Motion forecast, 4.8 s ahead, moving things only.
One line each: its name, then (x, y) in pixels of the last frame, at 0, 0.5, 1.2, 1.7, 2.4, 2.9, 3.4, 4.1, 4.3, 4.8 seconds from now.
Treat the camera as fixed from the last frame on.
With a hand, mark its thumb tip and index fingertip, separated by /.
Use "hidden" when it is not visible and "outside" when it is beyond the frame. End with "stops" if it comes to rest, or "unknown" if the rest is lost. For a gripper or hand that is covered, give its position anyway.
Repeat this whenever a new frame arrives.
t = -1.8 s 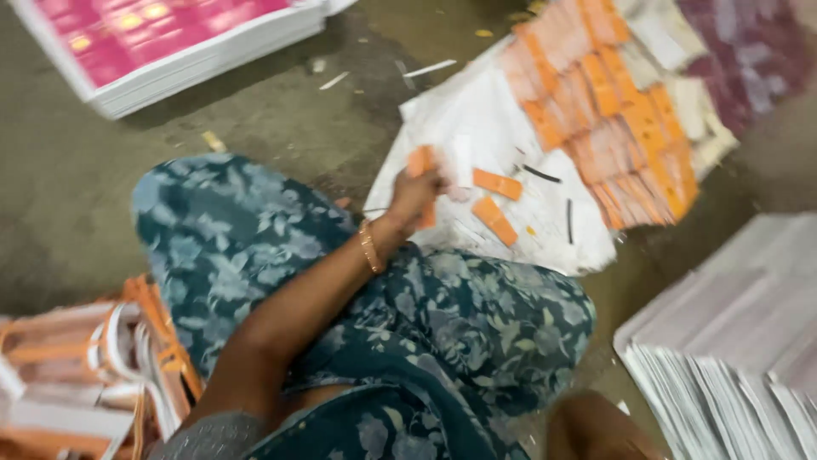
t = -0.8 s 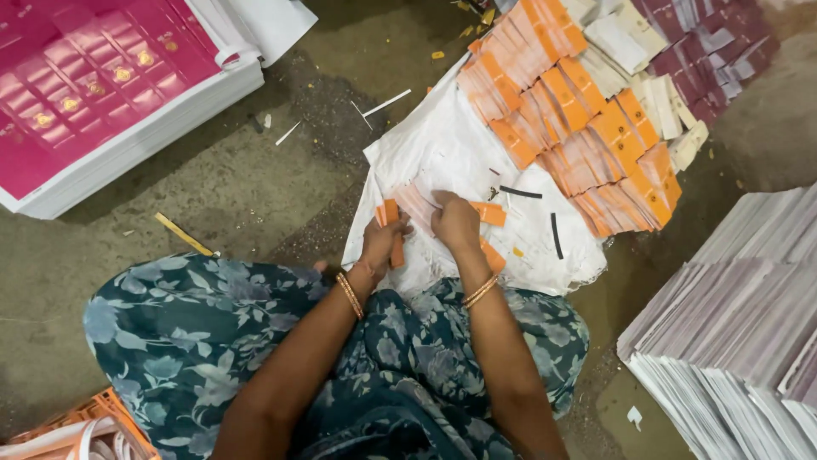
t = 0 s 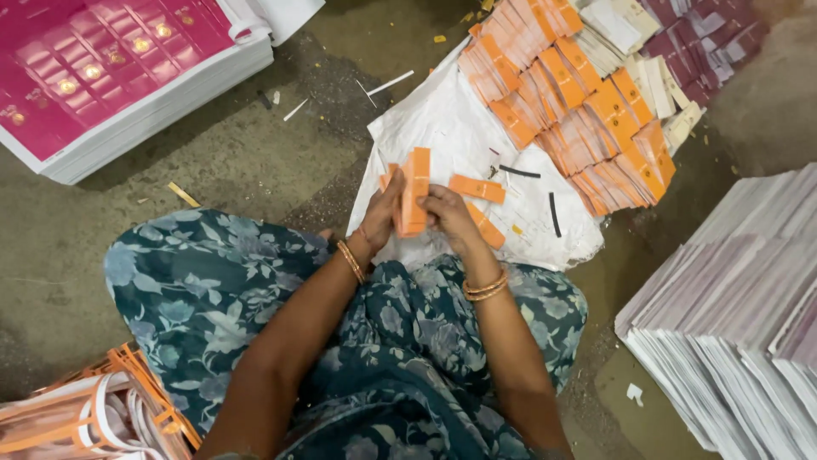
bundle of small orange cards: (394, 194) (391, 200) (436, 201) (442, 209) (432, 208) (403, 188) (405, 196) (416, 193) stops
small stack of orange cards: (477, 188) (477, 188) (477, 188) (477, 188) (477, 188) (477, 188) (477, 188) (456, 186) (456, 184) (417, 168)
left hand: (401, 174)/(413, 180) (404, 190)/(412, 188) (447, 209)/(447, 221) (437, 203)/(451, 219) (407, 188)/(433, 206) (394, 180)/(381, 161) (399, 181)/(396, 159) (399, 179)/(399, 161) (400, 178)/(400, 167) (401, 180)/(391, 143)
right hand: (421, 200)/(415, 195) (403, 215)/(413, 189) (441, 218)/(442, 210) (437, 219)/(448, 211) (438, 229)/(445, 210) (400, 209)/(409, 171) (400, 210)/(412, 166) (468, 201)/(473, 183) (467, 199)/(475, 186) (422, 176)/(426, 164)

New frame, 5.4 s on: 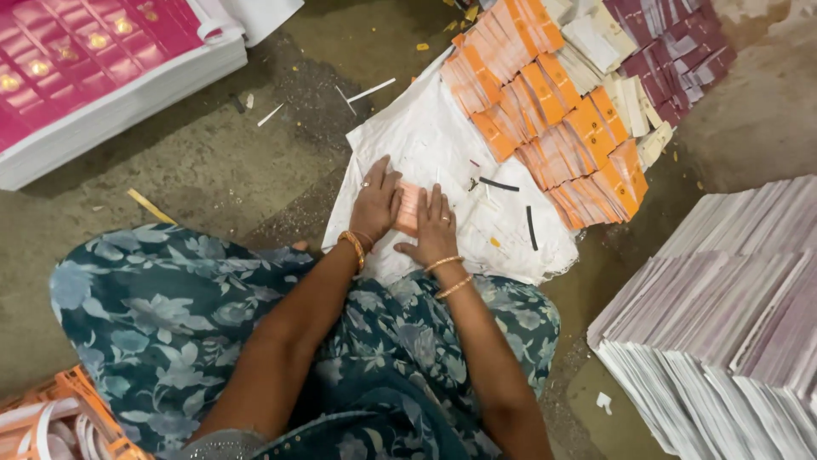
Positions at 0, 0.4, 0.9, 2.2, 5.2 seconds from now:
bundle of small orange cards: (407, 208) (423, 215) (431, 225) (404, 200) (505, 131)
left hand: (400, 191)/(398, 174) (410, 197)/(410, 177) (404, 234)/(406, 179) (396, 183)/(367, 167) unknown
right hand: (397, 248)/(425, 189) (406, 231)/(447, 191) (414, 228)/(439, 192) (423, 191)/(422, 178) (501, 149)/(492, 156)

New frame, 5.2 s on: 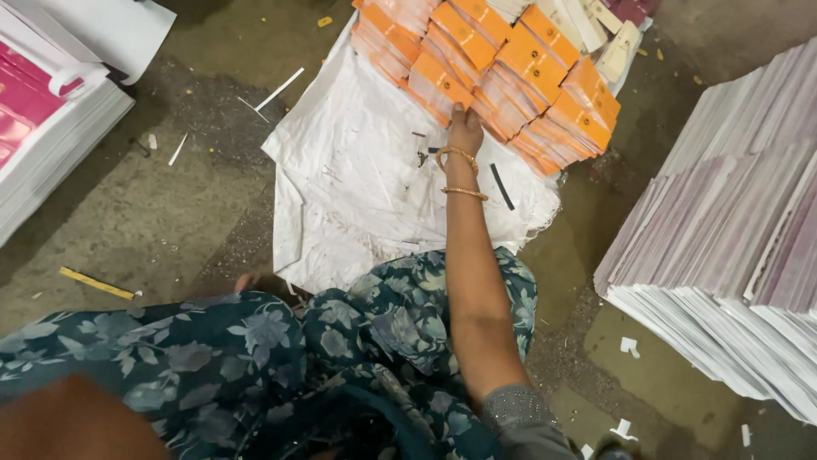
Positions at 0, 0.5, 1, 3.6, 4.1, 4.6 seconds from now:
right hand: (459, 102)/(454, 112) (473, 107)/(464, 115) (494, 115)/(495, 113) unknown

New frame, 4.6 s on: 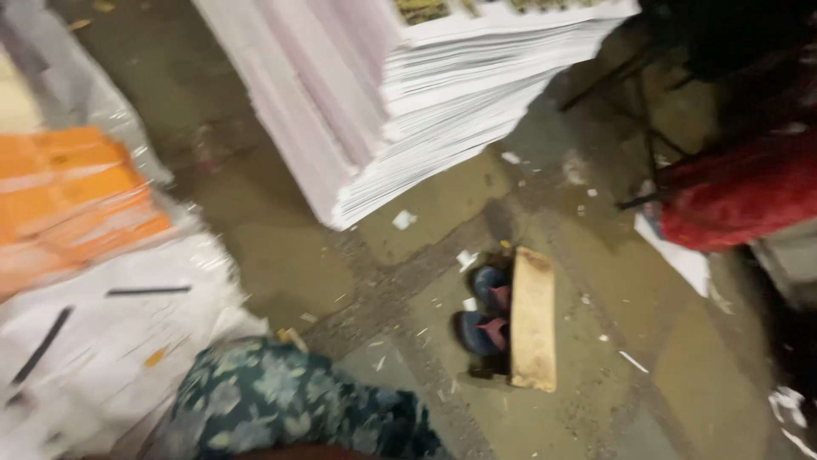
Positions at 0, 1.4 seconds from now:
left hand: (144, 170)/(120, 167) outside

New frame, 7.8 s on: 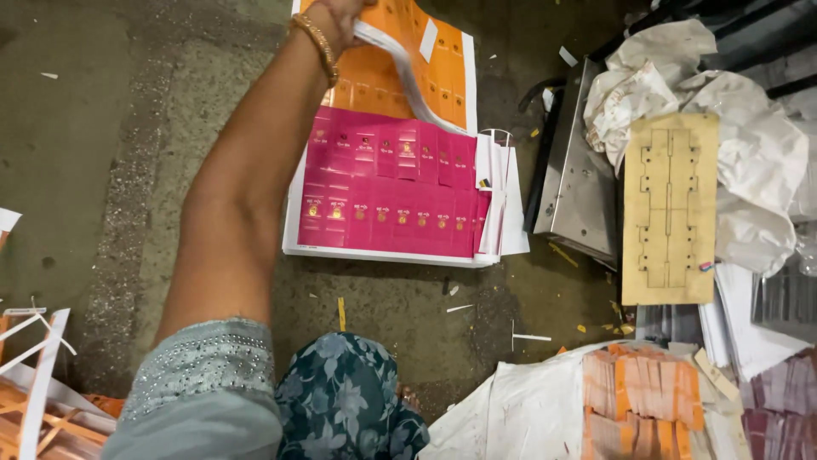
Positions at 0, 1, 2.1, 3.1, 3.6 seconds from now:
sheaf of large orange printed sheets: (406, 54) (426, 42) (533, 423) (481, 383) (484, 402)
left hand: outside/(379, 3) (388, 9)/(393, 13) (493, 424)/(495, 416) (437, 349)/(430, 343) (442, 375)/(437, 360)
right hand: (654, 409)/(603, 391) (444, 94)/(444, 91) outside (524, 386)/(541, 375) (524, 397)/(536, 399)

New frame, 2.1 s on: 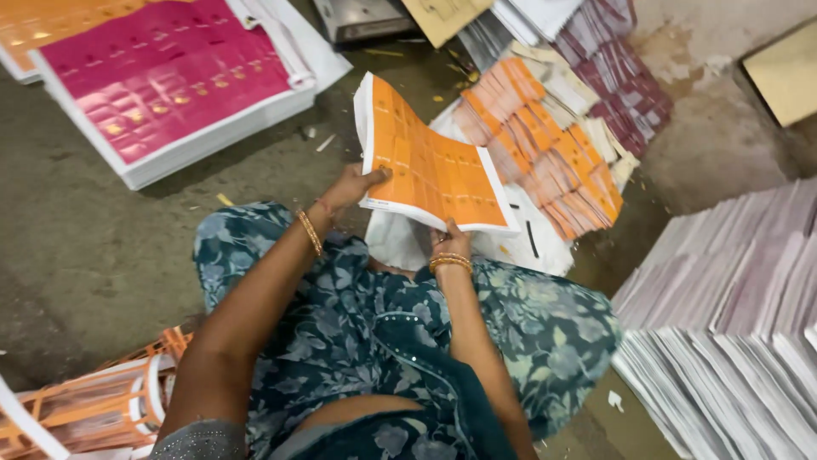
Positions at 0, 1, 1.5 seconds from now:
sheaf of large orange printed sheets: (431, 164) (410, 190) (415, 196)
left hand: (386, 172)/(392, 172) (362, 194)/(358, 196) (370, 199)/(364, 198)
right hand: (449, 218)/(457, 213) (436, 165)/(445, 150) (436, 168)/(451, 167)

